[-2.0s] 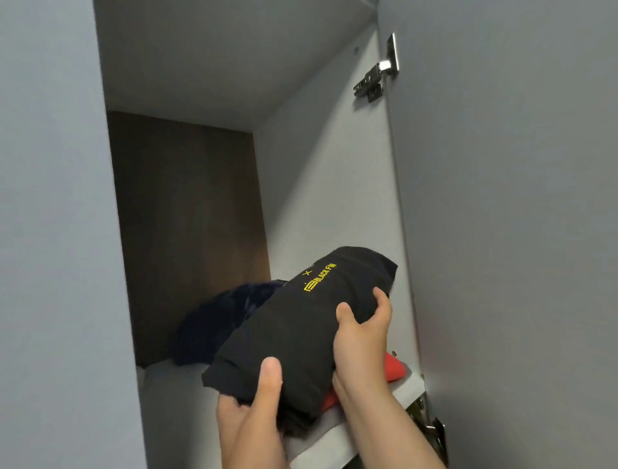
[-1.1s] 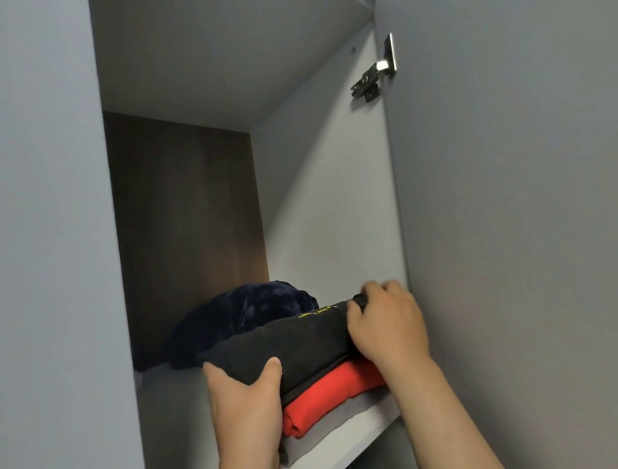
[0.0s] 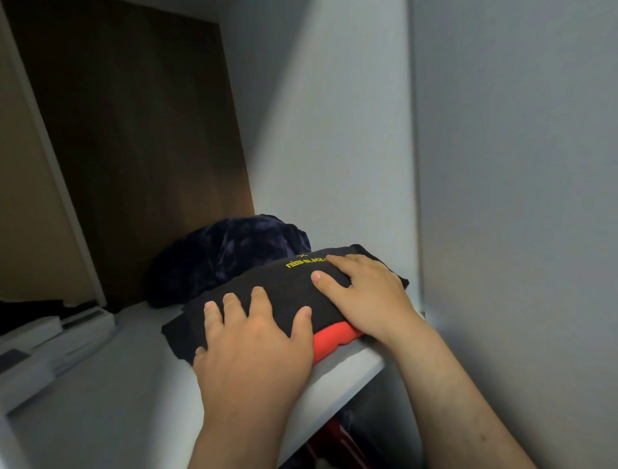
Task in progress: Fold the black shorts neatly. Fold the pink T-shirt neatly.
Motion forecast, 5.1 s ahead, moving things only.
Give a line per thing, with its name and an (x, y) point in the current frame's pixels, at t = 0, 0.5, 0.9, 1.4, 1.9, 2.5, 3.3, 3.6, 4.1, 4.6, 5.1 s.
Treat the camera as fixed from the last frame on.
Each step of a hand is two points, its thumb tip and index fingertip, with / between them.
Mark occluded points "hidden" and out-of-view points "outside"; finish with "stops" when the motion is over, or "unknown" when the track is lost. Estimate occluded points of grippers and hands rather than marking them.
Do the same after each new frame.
left hand: (303, 306)/(256, 282) (303, 315)/(254, 282) (319, 344)/(273, 289) outside outside unknown
right hand: (315, 271)/(324, 254) (336, 280)/(345, 253) (371, 358)/(387, 310) outside unknown

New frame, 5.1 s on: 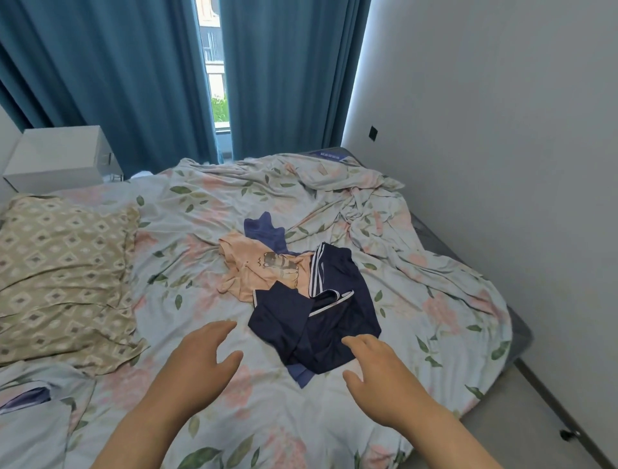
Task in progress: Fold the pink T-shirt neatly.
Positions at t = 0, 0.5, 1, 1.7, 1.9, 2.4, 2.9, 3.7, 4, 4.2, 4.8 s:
pink T-shirt with cartoon dogs: (267, 268) (267, 268) (267, 268) (270, 276) (274, 280) (279, 237) (213, 160) (78, 56) (173, 10) outside outside
navy shorts with white stripes: (319, 314) (319, 314) (319, 314) (325, 309) (326, 303) (337, 232) hidden hidden hidden hidden hidden
left hand: (239, 347)/(235, 315) (254, 321)/(249, 302) (265, 288)/(256, 279) (240, 284)/(243, 282) (245, 277)/(247, 272) (271, 220)/(258, 210) (163, 89)/(149, 58) unknown
right hand: (344, 364)/(340, 331) (317, 321)/(316, 301) (298, 287)/(303, 280) (295, 312)/(298, 316) (295, 328)/(299, 326) (295, 230)/(289, 220) (270, 174)/(268, 185) outside unknown

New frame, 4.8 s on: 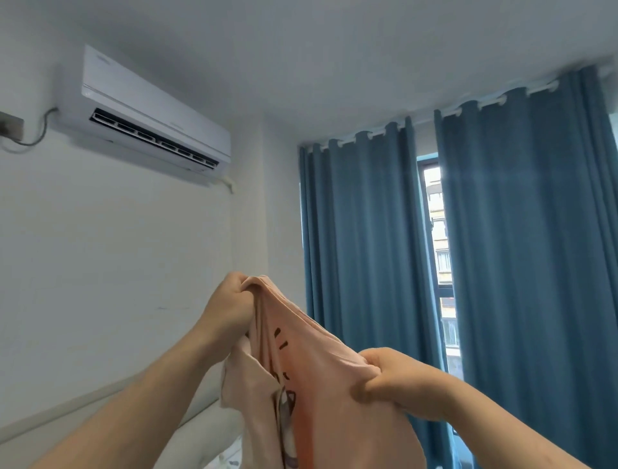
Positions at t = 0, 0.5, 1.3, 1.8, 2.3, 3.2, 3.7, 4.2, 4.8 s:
pink T-shirt with cartoon dogs: (314, 411) (294, 423) (257, 447) (252, 467) outside outside outside outside outside
left hand: (245, 297)/(259, 301) (185, 309)/(173, 317) (119, 323)/(107, 333) (86, 293)/(104, 316) outside outside outside outside outside
right hand: (358, 396)/(354, 388) (381, 323)/(372, 323) (364, 300)/(366, 317) (361, 275)/(353, 294) (346, 418)/(352, 441) outside outside outside outside

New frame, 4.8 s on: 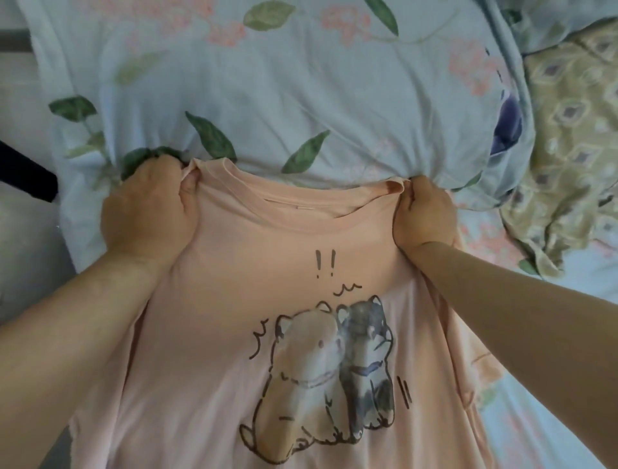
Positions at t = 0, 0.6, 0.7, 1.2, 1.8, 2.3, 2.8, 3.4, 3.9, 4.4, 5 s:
pink T-shirt with cartoon dogs: (299, 363) (313, 396) (317, 406) (325, 438) (344, 421) (338, 417) (339, 427) (353, 443) (333, 421) outside (323, 467)
left hand: (189, 169)/(173, 181) (423, 342)/(424, 314) (432, 360)/(433, 345) (472, 383)/(445, 331) (463, 385)/(435, 328) (466, 387)/(438, 329) (464, 383)/(438, 327) (468, 387)/(439, 328) (464, 383)/(434, 327) (423, 440)/(404, 388) outside/(242, 467)
right hand: (413, 184)/(413, 195) (500, 257)/(501, 242) (518, 305)/(511, 301) (485, 359)/(503, 359) (543, 297)/(527, 296) (482, 265)/(504, 276) (511, 284)/(506, 275) (542, 313)/(530, 317) (507, 317)/(512, 278) (516, 331)/(549, 260) (270, 411)/(255, 361)

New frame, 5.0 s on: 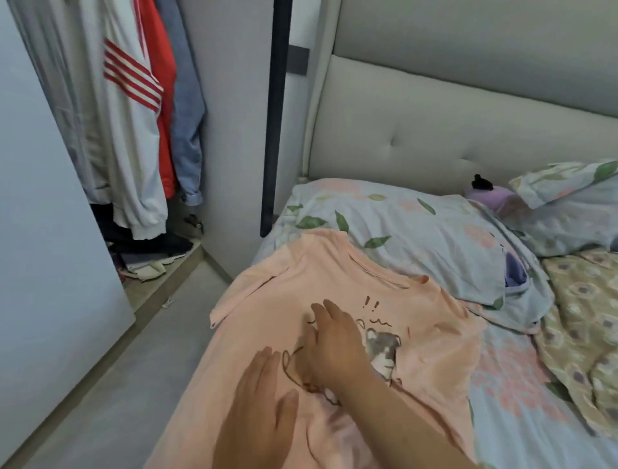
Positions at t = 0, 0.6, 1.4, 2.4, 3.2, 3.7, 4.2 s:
pink T-shirt with cartoon dogs: (323, 387) (323, 372) (334, 355) (329, 358) (327, 358) (328, 379) (330, 390)
left hand: (293, 388)/(281, 348) (239, 313)/(223, 293) (225, 293)/(237, 337) (224, 326)/(241, 311) (213, 289)/(225, 278) (308, 334)/(320, 293) (329, 334)/(323, 285)
right hand: (311, 326)/(314, 306) (251, 325)/(263, 297) (253, 323)/(262, 294) (253, 321)/(264, 294) (259, 310)/(265, 294) (337, 327)/(325, 329) (351, 354)/(365, 321)

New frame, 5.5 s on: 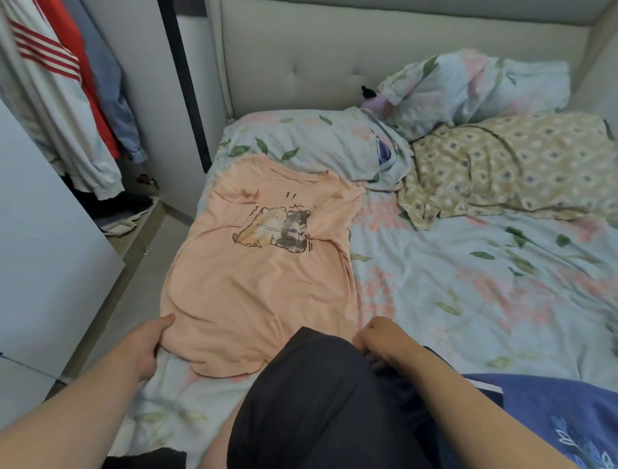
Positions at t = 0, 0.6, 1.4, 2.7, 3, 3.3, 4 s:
pink T-shirt with cartoon dogs: (268, 266) (268, 267) (270, 259) (263, 248) (262, 247) (268, 241) (291, 257)
left hand: (181, 315)/(189, 328) (165, 303)/(168, 306) (171, 301)/(171, 296) (82, 330)/(90, 312) (21, 346)/(47, 329) (17, 310)/(36, 317) (4, 320)/(8, 281)
right hand: (363, 351)/(368, 348) (355, 331)/(359, 339) (371, 314)/(385, 330) (401, 283)/(399, 261) (406, 271)/(404, 254) (457, 240)/(455, 257) (523, 289)/(510, 250)

